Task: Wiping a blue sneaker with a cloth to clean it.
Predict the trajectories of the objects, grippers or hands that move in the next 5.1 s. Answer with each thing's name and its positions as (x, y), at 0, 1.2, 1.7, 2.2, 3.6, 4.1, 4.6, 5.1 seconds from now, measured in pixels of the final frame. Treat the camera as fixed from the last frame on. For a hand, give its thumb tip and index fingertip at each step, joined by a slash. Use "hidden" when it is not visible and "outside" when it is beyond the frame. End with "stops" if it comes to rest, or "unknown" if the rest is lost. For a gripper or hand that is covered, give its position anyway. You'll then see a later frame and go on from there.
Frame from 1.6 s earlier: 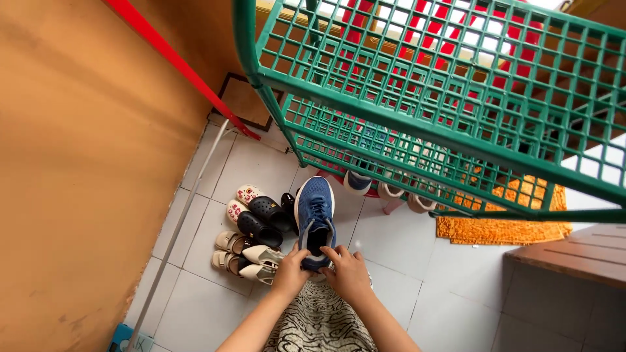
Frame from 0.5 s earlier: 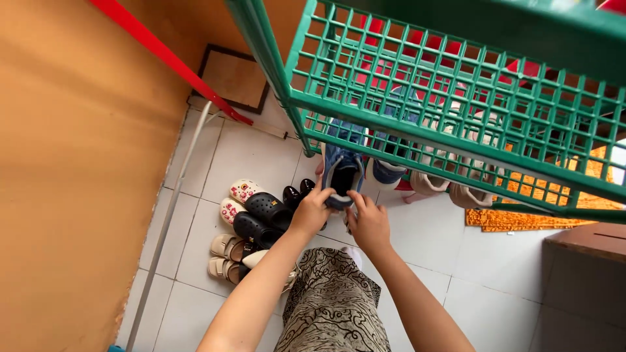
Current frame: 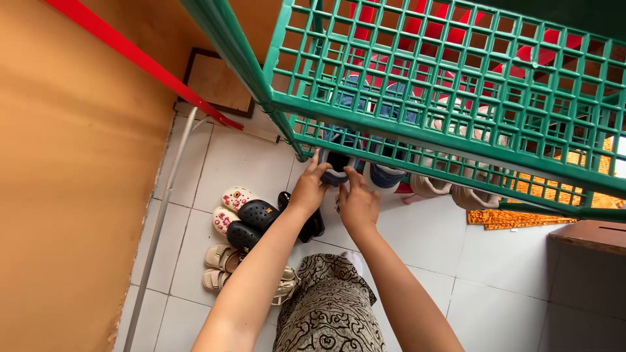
blue sneaker with white sole: (393, 137) (393, 137) (388, 147) (380, 156) (360, 271) (335, 287) (270, 337) (218, 329)
white checkered cloth: (338, 202) (357, 221) (373, 227) (368, 231) hidden outside outside outside
left hand: (331, 185)/(332, 169) (333, 185)/(333, 166) (367, 205)/(369, 170) (358, 207)/(368, 195) (344, 333)/(351, 322) outside/(338, 351) outside outside
right hand: (341, 186)/(346, 171) (357, 203)/(372, 189) (376, 206)/(392, 189) (370, 215)/(377, 193) (356, 334)/(360, 322) outside/(351, 351) outside outside

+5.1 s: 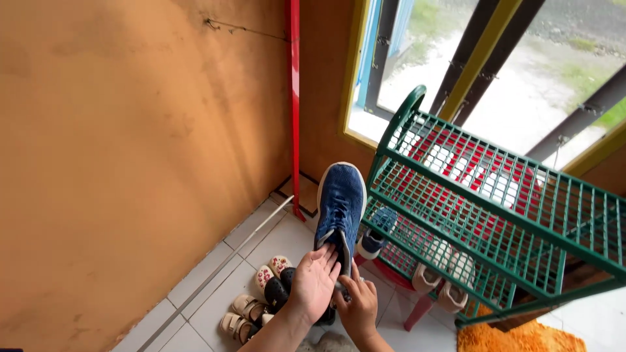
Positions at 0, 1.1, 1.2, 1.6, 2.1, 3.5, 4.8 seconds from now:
blue sneaker with white sole: (339, 217) (329, 226) (334, 230) (325, 250) (315, 246) (309, 246) (334, 246)
white checkered cloth: (345, 293) (389, 240) (395, 229) (372, 202) (370, 211) (313, 224) (381, 209)
left hand: (320, 252)/(329, 242) (327, 238)/(322, 229) (332, 242)/(336, 237) (339, 257)/(349, 276) (324, 255)/(331, 240) (324, 260)/(322, 244) (333, 255)/(336, 237)
right hand: (340, 288)/(340, 281) (408, 235)/(408, 234) (417, 228)/(416, 222) (376, 206)/(372, 193) (367, 221)/(367, 208) (322, 239)/(306, 239) (376, 226)/(366, 219)

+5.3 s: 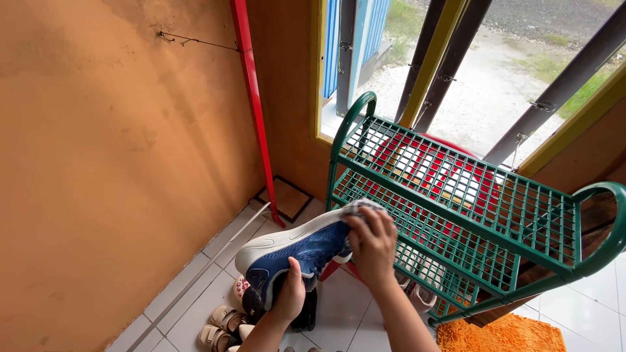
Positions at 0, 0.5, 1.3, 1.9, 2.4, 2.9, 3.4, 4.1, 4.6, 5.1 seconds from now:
blue sneaker with white sole: (303, 250) (306, 246) (304, 245) (315, 237) (323, 235) (325, 234) (320, 231) (322, 242) (317, 243) (317, 249)
white checkered cloth: (360, 212) (314, 244) (316, 239) (306, 246) (350, 209) (334, 228) (316, 258) (353, 208) (327, 258) (348, 219)
left hand: (293, 262)/(300, 245) (295, 260)/(317, 246) (291, 252)/(311, 241) (278, 239)/(313, 239) (289, 239)/(311, 237) (288, 239)/(314, 238) (282, 235)/(309, 232) (289, 244)/(314, 240) (273, 242)/(308, 237) (275, 242)/(313, 239)
right hand: (353, 229)/(349, 217) (310, 263)/(303, 258) (312, 257)/(307, 250) (309, 263)/(299, 256) (344, 225)/(343, 214) (324, 245)/(322, 237) (317, 276)/(311, 263) (339, 222)/(348, 208) (326, 271)/(323, 258) (340, 225)/(347, 209)

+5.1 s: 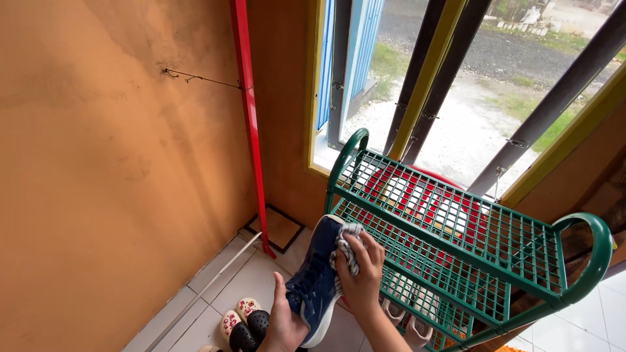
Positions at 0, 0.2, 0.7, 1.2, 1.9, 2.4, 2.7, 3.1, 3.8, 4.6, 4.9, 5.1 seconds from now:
blue sneaker with white sole: (317, 278) (313, 272) (308, 276) (314, 278) (304, 274) (299, 263) (313, 274) (295, 257) (309, 268) (298, 265) (299, 274) (291, 275)
white checkered cloth: (348, 246) (336, 271) (333, 285) (343, 276) (320, 261) (324, 253) (333, 234) (305, 281) (330, 235) (320, 253) (307, 233) (304, 252)
left hand: (275, 272)/(313, 267) (266, 270)/(304, 262) (270, 271)/(301, 265) (324, 297)/(325, 281) (292, 276)/(312, 267) (291, 269)/(302, 266) (307, 287)/(314, 279) (285, 267)/(304, 258) (299, 277)/(313, 265) (280, 270)/(303, 261) (280, 278)/(302, 263) (271, 277)/(295, 263)
right hand: (340, 253)/(346, 237) (330, 280)/(330, 264) (324, 276)/(336, 261) (339, 272)/(348, 260) (314, 283)/(314, 260) (321, 270)/(324, 246) (325, 249)/(332, 226) (302, 297)/(302, 276) (321, 254)/(326, 232) (315, 272)/(318, 252) (303, 252)/(304, 229) (297, 271)/(298, 250)

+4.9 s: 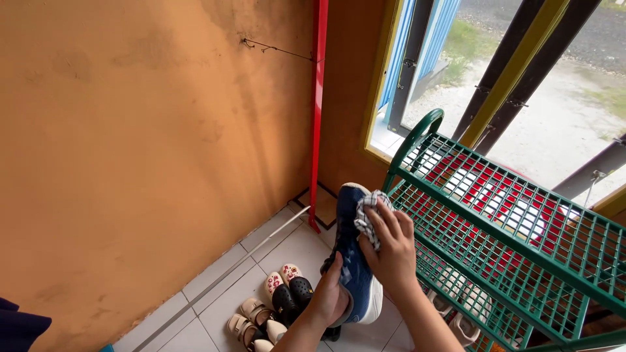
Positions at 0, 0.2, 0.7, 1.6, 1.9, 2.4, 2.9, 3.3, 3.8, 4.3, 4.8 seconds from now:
blue sneaker with white sole: (354, 252) (347, 253) (320, 238) (308, 235) (326, 245) (321, 248) (321, 241) (326, 248) (308, 243) (319, 250) (298, 240)
white checkered cloth: (371, 214) (364, 233) (336, 281) (324, 285) (347, 232) (332, 254) (352, 249) (344, 232) (327, 296) (332, 243) (325, 293)
left hand: (337, 253)/(357, 243) (328, 251)/(351, 241) (299, 241)/(330, 239) (285, 238)/(309, 231) (307, 247)/(328, 238) (301, 250)/(329, 241) (301, 247)/(319, 236) (312, 253)/(332, 243) (286, 245)/(309, 238) (301, 249)/(321, 241) (276, 239)/(295, 231)
right hand: (364, 232)/(368, 209) (354, 250)/(358, 229) (333, 299)/(332, 279) (322, 300)/(317, 283) (341, 251)/(343, 231) (327, 270)/(327, 252) (347, 262)/(348, 247) (337, 246)/(339, 229) (325, 314)/(322, 295) (325, 262)/(325, 244) (322, 310)/(317, 294)

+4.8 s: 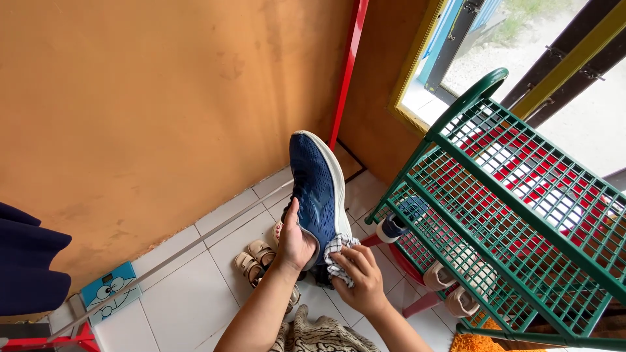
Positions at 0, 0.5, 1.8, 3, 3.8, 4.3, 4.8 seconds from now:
blue sneaker with white sole: (318, 198) (344, 214) (335, 200) (345, 217) (331, 230) stops
white checkered cloth: (340, 255) (365, 192) (345, 256) (412, 198) (397, 202) (346, 233) (342, 236)
left hand: (295, 194)/(315, 189) (321, 209)/(342, 205) (304, 205)/(330, 193) (338, 220)/(343, 235) (352, 241)/(345, 261) (351, 252)/(356, 238) (355, 249)/(351, 243)
right hand: (334, 271)/(332, 255) (354, 210)/(357, 192) (339, 270)/(339, 255) (402, 211)/(409, 194) (389, 217)/(390, 199) (354, 256)/(337, 239) (350, 260)/(332, 242)

